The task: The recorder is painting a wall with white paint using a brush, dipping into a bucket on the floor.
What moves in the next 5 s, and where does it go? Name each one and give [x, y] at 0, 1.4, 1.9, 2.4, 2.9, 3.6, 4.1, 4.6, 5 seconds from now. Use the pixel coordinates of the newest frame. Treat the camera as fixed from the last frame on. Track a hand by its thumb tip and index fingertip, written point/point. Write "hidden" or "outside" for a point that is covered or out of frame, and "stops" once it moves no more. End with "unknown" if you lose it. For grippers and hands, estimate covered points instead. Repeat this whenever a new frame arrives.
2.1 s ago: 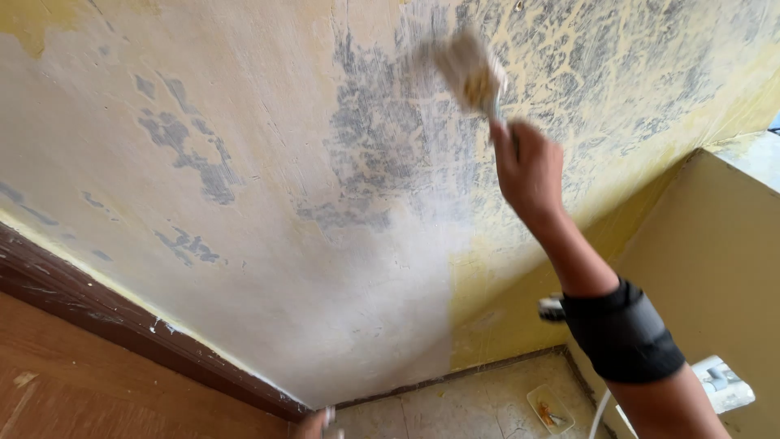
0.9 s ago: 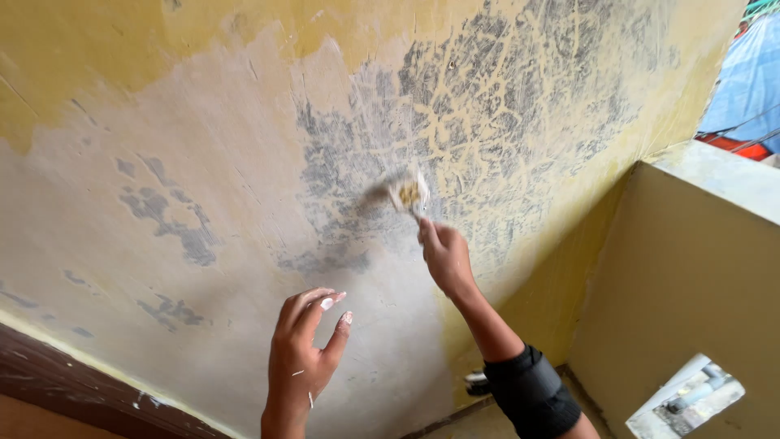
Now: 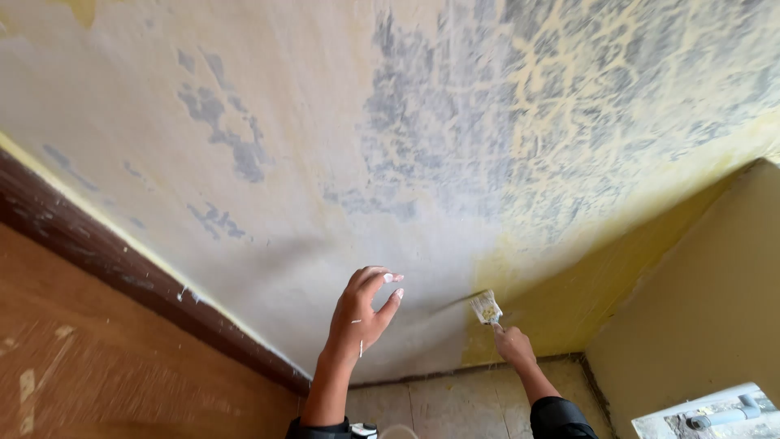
paintbrush with green handle: [490, 313] outside [386, 432] outside [402, 437] outside outside outside outside
orange paint bucket with white rim: hidden [380, 433] outside [384, 438] outside outside outside outside outside
left hand: [398, 292]/[396, 279] outside outside outside outside outside outside outside outside
right hand: [495, 322]/[500, 337] outside [389, 434]/[396, 438] outside outside outside outside outside outside

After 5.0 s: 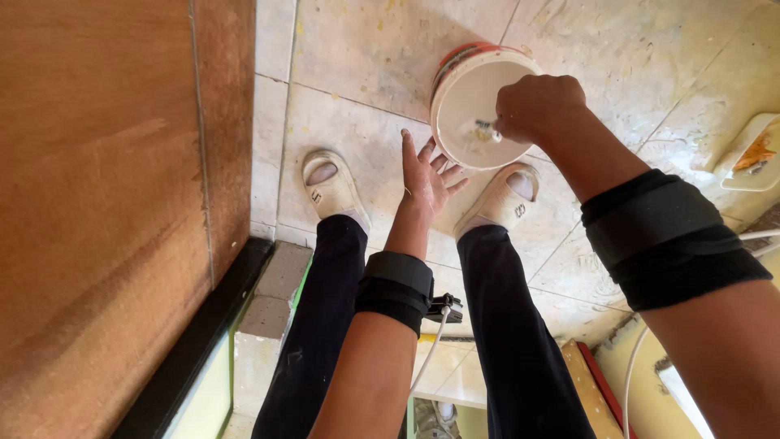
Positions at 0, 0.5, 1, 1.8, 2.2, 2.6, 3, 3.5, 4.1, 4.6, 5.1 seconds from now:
paintbrush with green handle: [485, 130] [488, 158] [554, 193] hidden hidden hidden hidden hidden hidden hidden hidden
left hand: [403, 133]/[438, 135] [406, 143]/[440, 140] [370, 172]/[394, 165] unknown
right hand: [503, 128]/[514, 122] [511, 150]/[514, 142] [635, 220]/[612, 214] unknown

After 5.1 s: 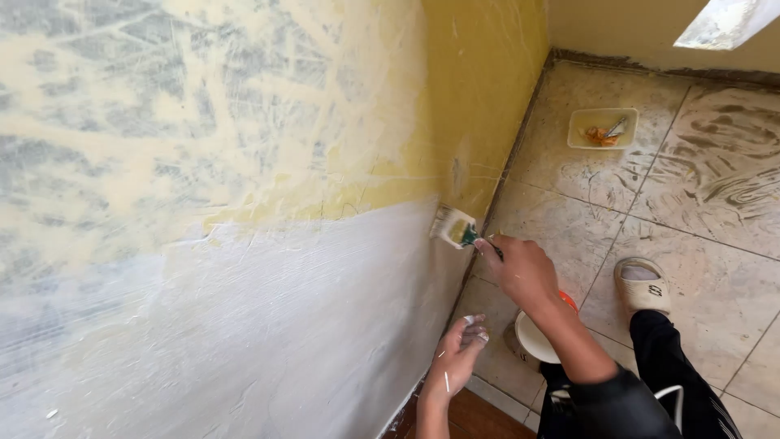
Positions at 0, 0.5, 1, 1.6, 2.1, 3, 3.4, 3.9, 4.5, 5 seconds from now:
paintbrush with green handle: [461, 230] [371, 269] [474, 221] [424, 241] [469, 221] [491, 209] [468, 222] [501, 207] [510, 211] [468, 212]
left hand: [482, 337]/[482, 318] [494, 312]/[494, 304] [517, 321]/[517, 312] [510, 310]/[510, 304] [516, 288]/[515, 285] [526, 295]/[521, 292] [517, 274]/[525, 276] [547, 281]/[543, 278] [523, 275]/[520, 273] [548, 284]/[549, 275]
right hand: [474, 244]/[484, 251] [420, 281]/[415, 277] [487, 227]/[492, 233] [464, 248]/[461, 249] [483, 228]/[494, 239] [500, 214]/[505, 222] [490, 231]/[494, 235] [513, 213]/[519, 218] [519, 221]/[523, 225] [503, 222]/[502, 221]

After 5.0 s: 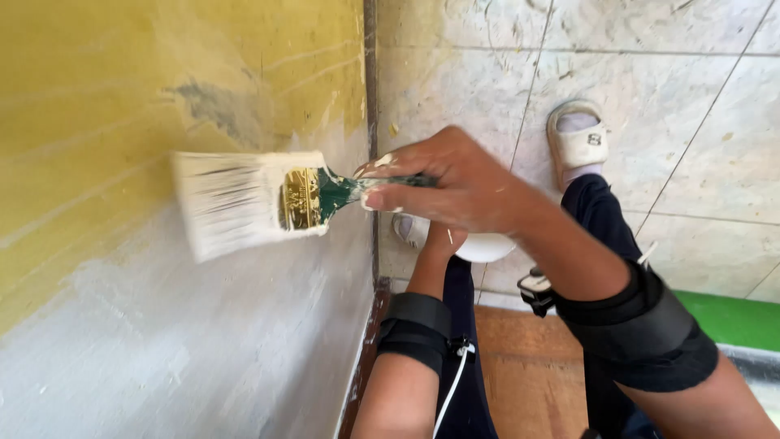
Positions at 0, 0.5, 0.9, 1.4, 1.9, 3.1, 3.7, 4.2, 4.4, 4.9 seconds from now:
paintbrush with green handle: [302, 198] [353, 132] [384, 116] [195, 281] hidden hidden hidden hidden hidden hidden
left hand: [474, 200]/[472, 185] [448, 206]/[446, 202] [449, 200]/[445, 196] [480, 202]/[469, 179] [441, 417]/[435, 363] unknown
right hand: [372, 195]/[373, 183] [376, 136]/[383, 133] [394, 125]/[403, 130] [283, 289]/[309, 276] unknown

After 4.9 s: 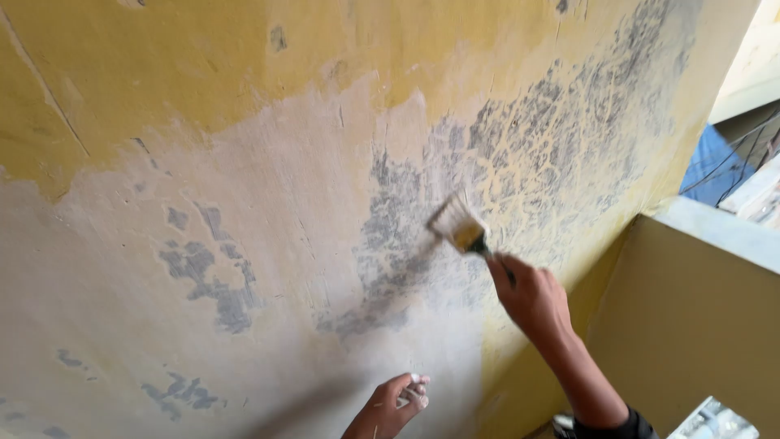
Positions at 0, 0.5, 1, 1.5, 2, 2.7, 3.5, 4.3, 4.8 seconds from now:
paintbrush with green handle: [467, 235] [493, 216] [483, 258] outside outside outside outside outside outside
left hand: [424, 400]/[424, 381] [439, 358]/[441, 345] [445, 371]/[453, 372] outside outside outside outside outside outside
right hand: [491, 264]/[495, 267] [518, 239]/[525, 247] [505, 286]/[505, 277] outside outside outside outside outside outside

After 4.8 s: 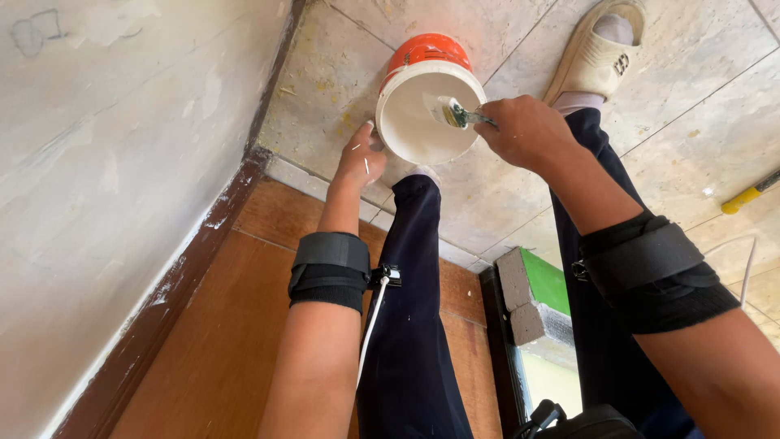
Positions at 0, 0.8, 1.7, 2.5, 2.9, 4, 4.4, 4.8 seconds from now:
paintbrush with green handle: [453, 115] [403, 109] [444, 154] [461, 169] [472, 172] hidden hidden hidden
orange paint bucket with white rim: [430, 104] [435, 106] [439, 117] [442, 117] [441, 119] hidden hidden hidden
left hand: [375, 157]/[368, 122] [389, 155]/[387, 121] [402, 164]/[401, 146] [400, 134]/[400, 140] [398, 134]/[398, 139] unknown
right hand: [478, 128]/[481, 119] [415, 125]/[417, 119] [455, 149]/[464, 144] [479, 189]/[493, 191] [489, 187]/[504, 185] unknown

